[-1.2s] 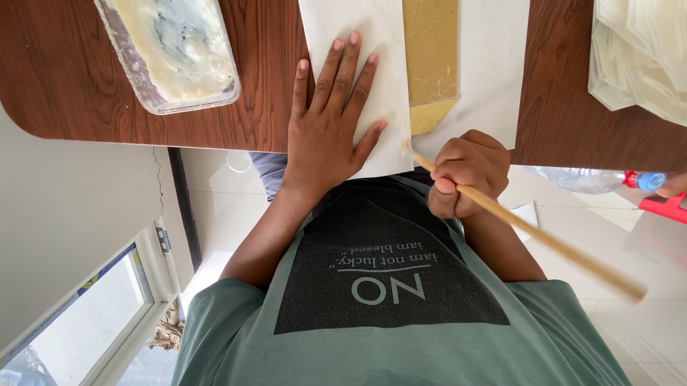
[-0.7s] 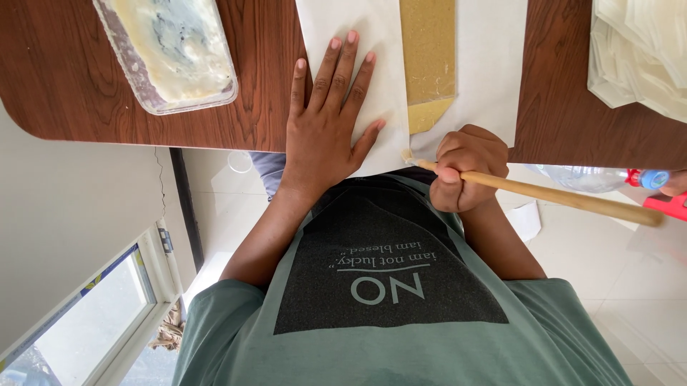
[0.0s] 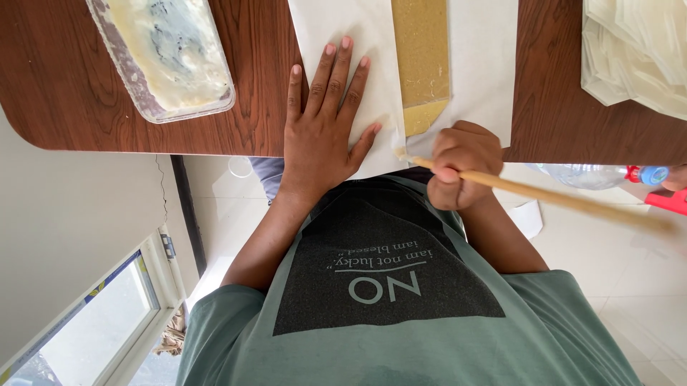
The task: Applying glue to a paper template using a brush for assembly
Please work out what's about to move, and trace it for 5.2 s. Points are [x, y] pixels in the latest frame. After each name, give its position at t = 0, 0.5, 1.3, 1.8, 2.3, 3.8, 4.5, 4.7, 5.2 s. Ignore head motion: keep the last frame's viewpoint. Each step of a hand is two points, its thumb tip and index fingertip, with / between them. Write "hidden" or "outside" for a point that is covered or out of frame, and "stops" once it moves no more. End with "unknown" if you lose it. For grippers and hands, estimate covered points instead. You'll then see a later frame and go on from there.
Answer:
long wooden glue brush: [537, 194] [514, 109] [484, 90] [297, 55] [244, 56] [269, 108] [477, 81] [532, 149] [521, 242]
left hand: [382, 120]/[366, 59] [382, 122]/[367, 60] [262, 108]/[173, 69] [245, 102]/[101, 71] [249, 106]/[104, 78] [246, 108]/[105, 72] [283, 144]/[212, 104] [349, 143]/[346, 100] [399, 119]/[367, 44]
right hand: [443, 167]/[440, 166] [428, 131]/[427, 139] [479, 88]/[459, 87] [234, 62]/[237, 50] [182, 75]/[184, 65] [200, 88]/[210, 74] [482, 73]/[469, 79] [528, 148]/[502, 136] [469, 209]/[456, 187]

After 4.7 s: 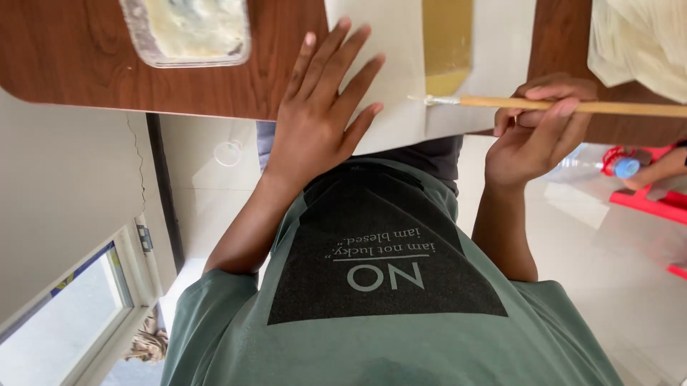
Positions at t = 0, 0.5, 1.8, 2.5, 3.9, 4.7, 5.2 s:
long wooden glue brush: [569, 106] [547, 204] [562, 213] [531, 208] [544, 197] [409, 57] outside
left hand: [383, 103]/[382, 59] [423, 89]/[397, 9] [406, 70]/[400, 12] [407, 72]/[400, 12] [406, 73]/[402, 11] [304, 86]/[301, 81] [149, 26]/[144, 26]
right hand: [568, 104]/[536, 97] [499, 173]/[480, 155] [505, 168]/[483, 152] [484, 165]/[471, 150] [485, 160]/[470, 149] [361, 77]/[351, 94] [247, 42]/outside

